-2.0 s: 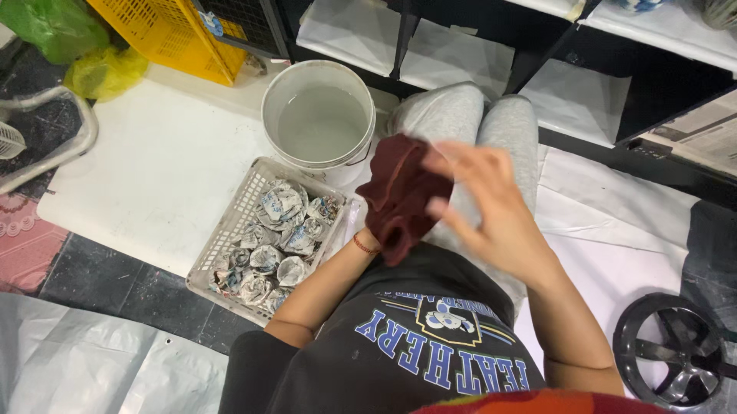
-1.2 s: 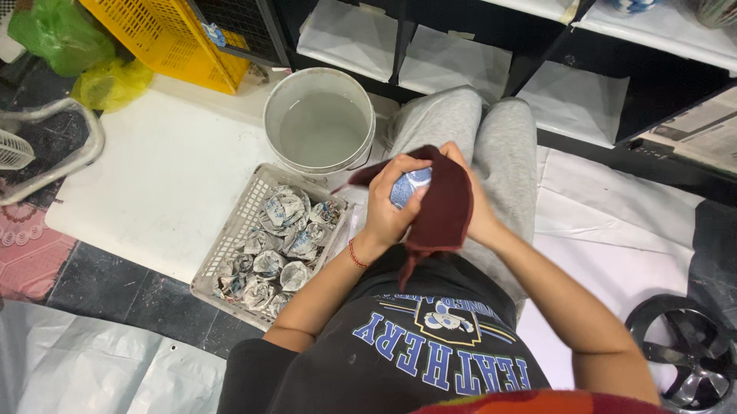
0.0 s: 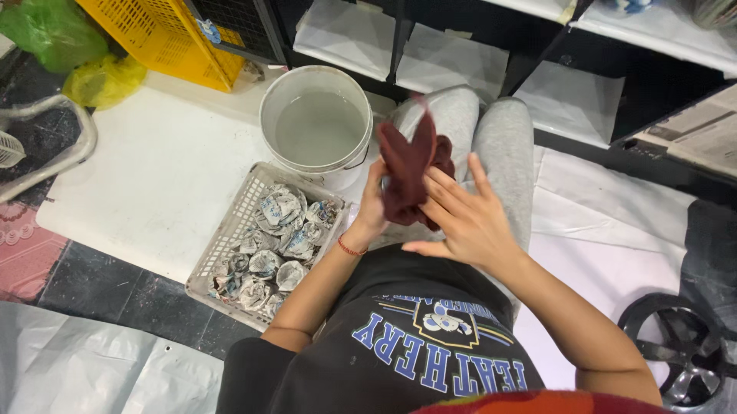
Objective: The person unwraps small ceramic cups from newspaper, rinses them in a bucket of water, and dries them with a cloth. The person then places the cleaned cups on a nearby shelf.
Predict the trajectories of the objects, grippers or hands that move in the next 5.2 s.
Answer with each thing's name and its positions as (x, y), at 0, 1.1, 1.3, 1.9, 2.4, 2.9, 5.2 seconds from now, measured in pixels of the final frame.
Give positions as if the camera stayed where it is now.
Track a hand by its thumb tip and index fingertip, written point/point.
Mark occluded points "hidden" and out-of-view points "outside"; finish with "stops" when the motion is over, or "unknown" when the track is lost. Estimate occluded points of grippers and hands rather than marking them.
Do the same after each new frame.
blue ceramic cup with white interior: hidden (407, 203) (448, 205) (516, 171) (567, 142) (647, 21) hidden
maroon cloth: (411, 170) (455, 190) (471, 161) (550, 186) (630, 182) (677, 94) hidden
left hand: (381, 161)/(410, 153) (395, 182)/(414, 169) (451, 204)/(442, 176) (481, 180)/(502, 134) (550, 140)/(556, 124) (639, 17)/(634, 35) outside/(716, 1)
right hand: (409, 245)/(430, 204) (440, 216)/(451, 175) (465, 204)/(471, 171) (524, 184)/(540, 178) (624, 170)/(644, 161) (663, 68)/outside unknown

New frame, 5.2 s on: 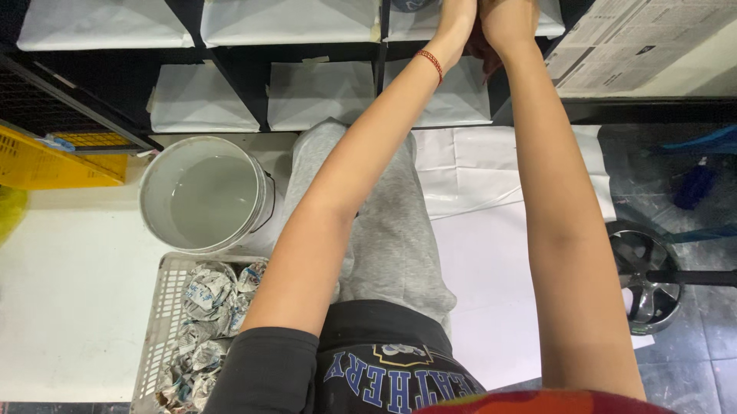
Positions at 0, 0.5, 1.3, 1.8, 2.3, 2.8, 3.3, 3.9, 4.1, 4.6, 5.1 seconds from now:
maroon cloth: hidden (477, 65) (259, 29) (237, 92) stops
crumpled newspaper wrapper with blue print: (211, 291) (211, 291) (211, 291) (211, 291) (211, 291) (211, 291) (211, 291) (192, 294) (197, 291) (168, 287) (124, 321)
left hand: outside outside (248, 73)/(186, 3) (189, 225)/(173, 201) (211, 323)/(202, 310) (232, 329)/(221, 303) (204, 302)/(185, 299) (187, 297)/(180, 298) (180, 307)/(187, 303) (120, 329)/(130, 304) (70, 392)/(79, 346)

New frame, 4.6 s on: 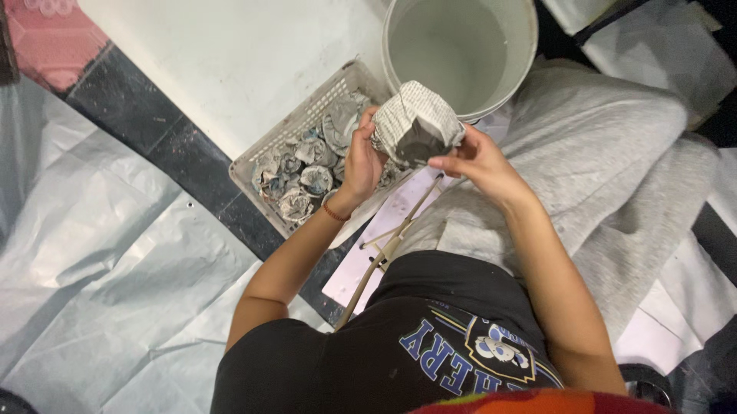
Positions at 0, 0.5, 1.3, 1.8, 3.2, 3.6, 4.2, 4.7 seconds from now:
white ceramic cup with blue and yellow pattern: hidden hidden hidden hidden hidden (435, 179) (429, 197) (406, 195)
crumpled newspaper wrapper with blue print: (417, 122) (453, 178) (432, 206) (444, 216) (450, 197) (439, 143) (368, 154) (308, 205)
left hand: (366, 127)/(384, 108) (403, 202)/(415, 152) (362, 188)/(411, 168) (428, 238)/(403, 172) (364, 184)/(401, 152) (382, 183)/(389, 157) (346, 176)/(348, 191) (301, 188)/(266, 169)
right hand: (429, 162)/(428, 131) (477, 229)/(479, 224) (498, 249)/(511, 240) (484, 263)/(499, 231) (538, 205)/(581, 199) (485, 197)/(477, 197) (452, 186)/(449, 181) (419, 178)/(419, 172)

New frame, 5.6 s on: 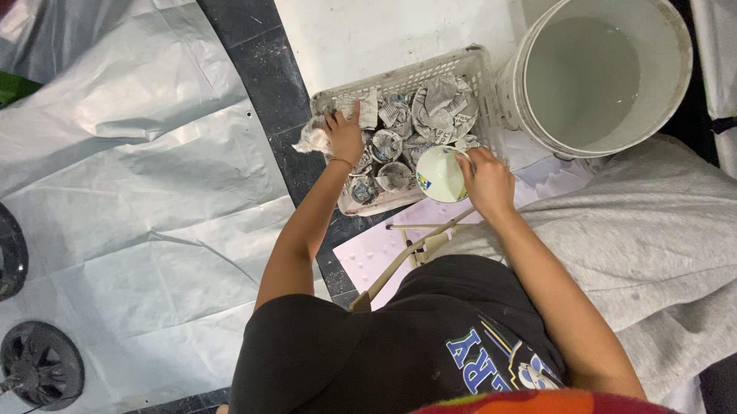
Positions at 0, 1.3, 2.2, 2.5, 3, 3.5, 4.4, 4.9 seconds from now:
white ceramic cup with blue and yellow pattern: (444, 174) (444, 168) (509, 147) (564, 103) (560, 109) (546, 105) (556, 113) (551, 125)
crumpled newspaper wrapper with blue print: (334, 124) (356, 113) (358, 121) stops
left hand: (356, 134)/(353, 102) (369, 117)/(333, 106) (489, 143)/(491, 113) (554, 87)/(555, 76) (543, 104)/(535, 110) (537, 97)/(529, 94) (545, 113)/(544, 103) (570, 92)/(560, 103)
right hand: (459, 157)/(466, 159) (464, 160)/(470, 160) (515, 142)/(534, 128) (586, 87)/(592, 99) (570, 107)/(567, 106) (566, 104)/(561, 108) (554, 124)/(549, 121) (584, 96)/(571, 109)

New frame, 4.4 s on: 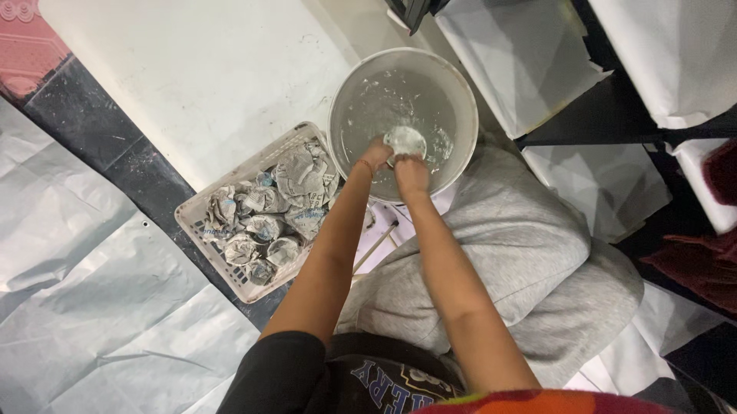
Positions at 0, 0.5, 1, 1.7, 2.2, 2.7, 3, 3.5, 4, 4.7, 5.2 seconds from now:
white ceramic cup with blue and yellow pattern: (404, 145) (401, 160) (402, 147) (403, 148) (400, 142) (393, 131) (397, 144) (393, 134) (396, 150) (394, 161) (396, 131)
left hand: (396, 146)/(397, 132) (405, 128)/(405, 135) (402, 122)/(410, 127) (407, 134)/(410, 128) (413, 142)/(405, 151) (384, 130)/(386, 125) (384, 146)/(383, 140) (381, 140)/(372, 144) (389, 142)/(385, 130) (380, 152)/(380, 149) (384, 136)/(394, 111)
right hand: (401, 161)/(397, 157) (418, 129)/(417, 138) (404, 123)/(419, 113) (407, 137)/(416, 128) (392, 152)/(396, 140) (388, 165)/(380, 139) (380, 171)/(385, 160) (386, 154)/(402, 144) (408, 140)/(415, 147) (409, 152)/(411, 150) (415, 148)/(411, 124)

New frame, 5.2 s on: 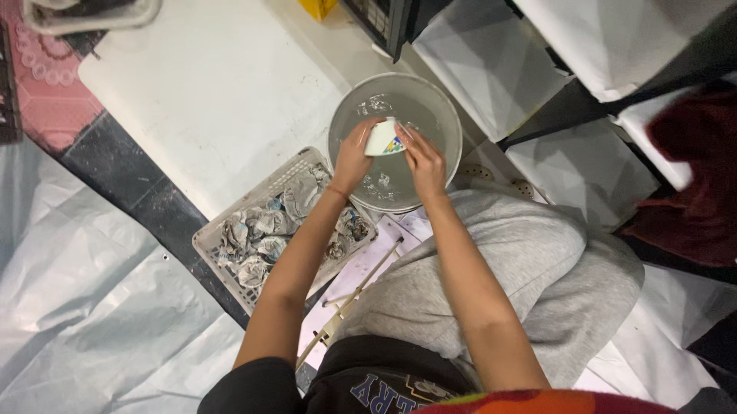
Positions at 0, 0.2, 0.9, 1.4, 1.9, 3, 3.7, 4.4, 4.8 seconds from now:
maroon cloth: (694, 190) (694, 190) (694, 190) (717, 195) (548, 367) (458, 309) (470, 369) (477, 380) (494, 366)
white ceramic cup with blue and yellow pattern: (385, 138) (387, 149) (437, 153) (563, 255) hidden (510, 344) (482, 390) (459, 380) (519, 410)
left hand: (376, 144)/(380, 120) (368, 157)/(380, 130) (415, 153)/(429, 135) (548, 257)/(556, 228) (481, 288)/(507, 275) (446, 333)/(466, 302) (464, 397)/(492, 379) (463, 384)/(485, 366) outside/(500, 388)
right hand: (405, 152)/(396, 128) (407, 165)/(403, 146) (469, 227)/(468, 210) (733, 284)/outside outside (502, 373)/(484, 341) (462, 412)/(519, 397) outside/(492, 407) outside

